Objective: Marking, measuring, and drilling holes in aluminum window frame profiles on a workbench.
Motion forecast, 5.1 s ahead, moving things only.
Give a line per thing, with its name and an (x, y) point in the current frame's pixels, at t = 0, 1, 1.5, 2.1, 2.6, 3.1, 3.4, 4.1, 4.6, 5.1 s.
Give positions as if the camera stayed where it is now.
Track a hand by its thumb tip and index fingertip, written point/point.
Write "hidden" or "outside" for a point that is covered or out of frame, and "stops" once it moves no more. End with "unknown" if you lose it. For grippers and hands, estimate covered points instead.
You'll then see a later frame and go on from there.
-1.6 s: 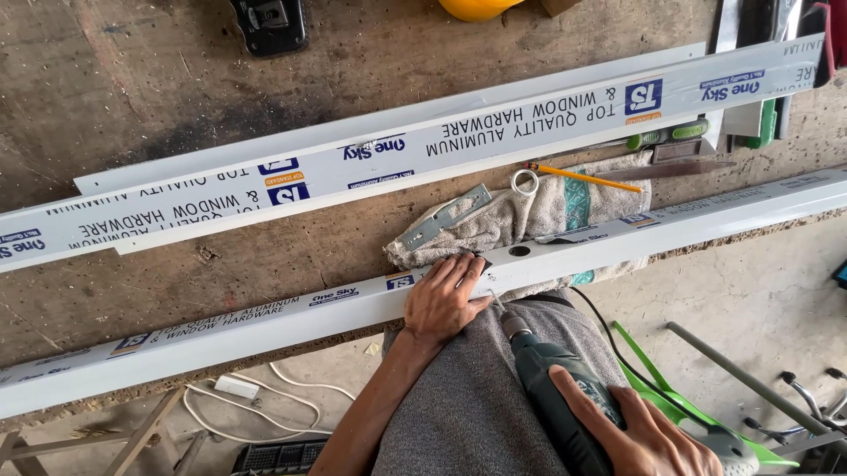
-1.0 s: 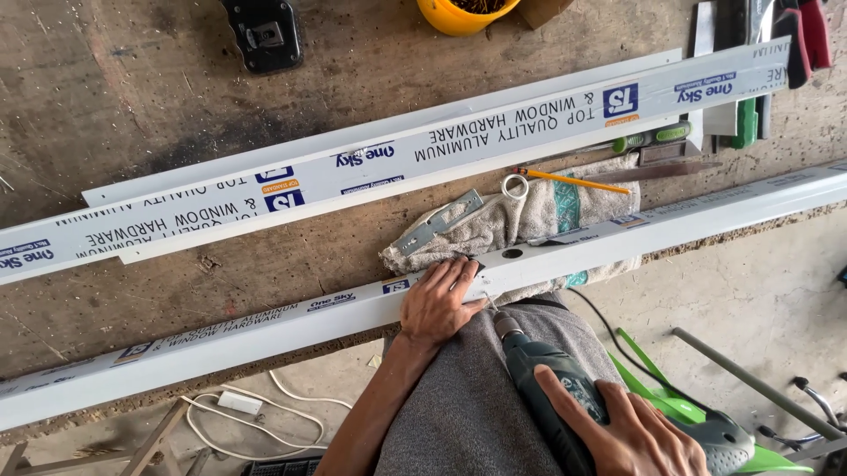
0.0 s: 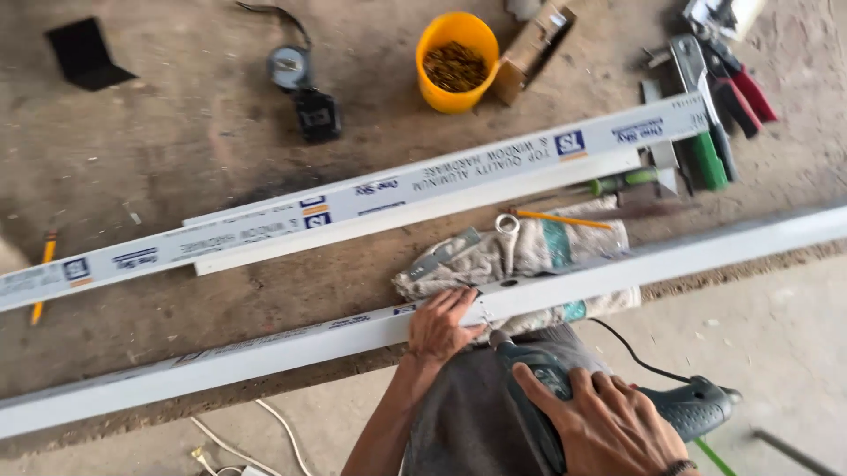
dark green corded electric drill: (543, 391) (712, 370) (698, 335) (681, 321) (673, 317) (661, 319) (648, 317) (642, 310) (633, 301) (637, 304)
left hand: (484, 323)/(472, 289) (539, 322)/(514, 268) (579, 296)/(549, 263) (570, 284)/(550, 264) (568, 284)/(550, 265) (569, 305)/(548, 266) stops
right hand: (531, 458)/(516, 358) (702, 417)/(720, 345) (703, 373)/(698, 301) (691, 357)/(677, 287) (679, 351)/(668, 284) (671, 353)/(658, 283) (654, 358)/(641, 278) (657, 353)/(640, 271) (628, 369)/(634, 274) (636, 371)/(632, 280)

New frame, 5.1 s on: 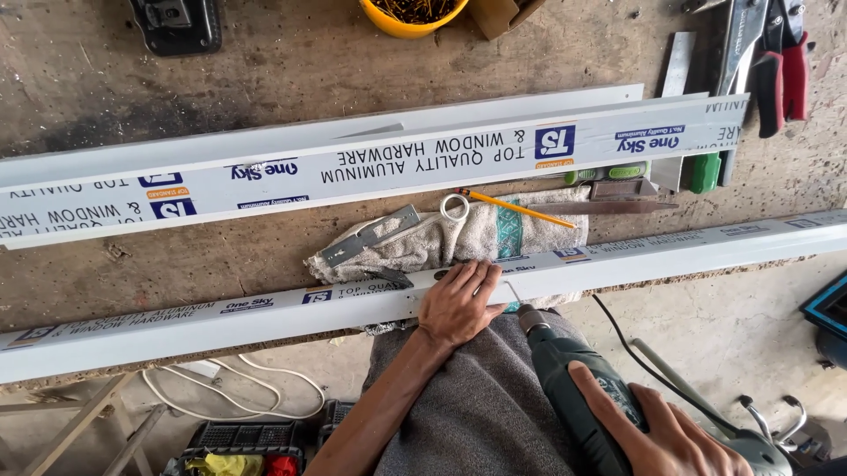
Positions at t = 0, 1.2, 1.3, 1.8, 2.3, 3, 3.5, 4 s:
dark green corded electric drill: (580, 386) (647, 423) (664, 434) (673, 458) (627, 451) (607, 442) (606, 441) (583, 422)
left hand: (508, 305)/(497, 264) (518, 313)/(499, 264) (524, 313)/(499, 267) (509, 311)/(499, 264) (518, 318)/(498, 262) (514, 313)/(497, 262) (513, 312)/(497, 262) (501, 306)/(498, 262)
right hand: (557, 463)/(583, 358) (644, 470)/(653, 384) outside/(674, 401) outside/(691, 430) outside/(646, 423) outside/(621, 414) outside/(622, 412) outside/(595, 378)

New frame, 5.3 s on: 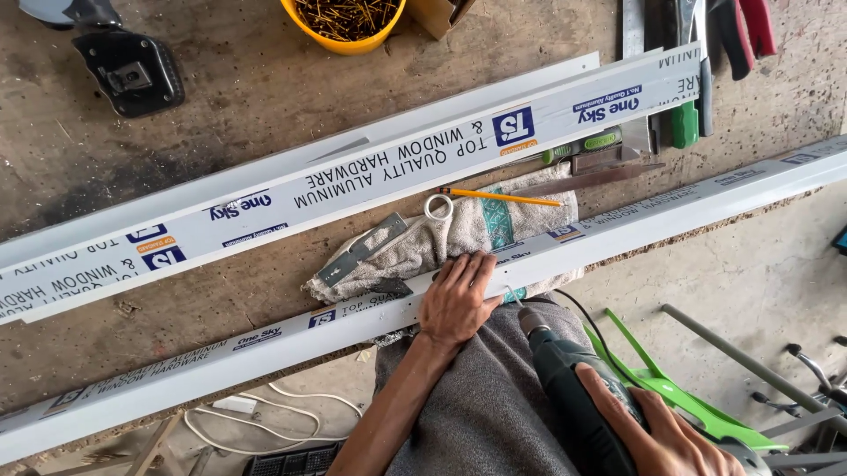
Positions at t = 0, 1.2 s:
dark green corded electric drill: (580, 391) (784, 305)
right hand: (585, 446)/(588, 359) (777, 371)/(756, 358)

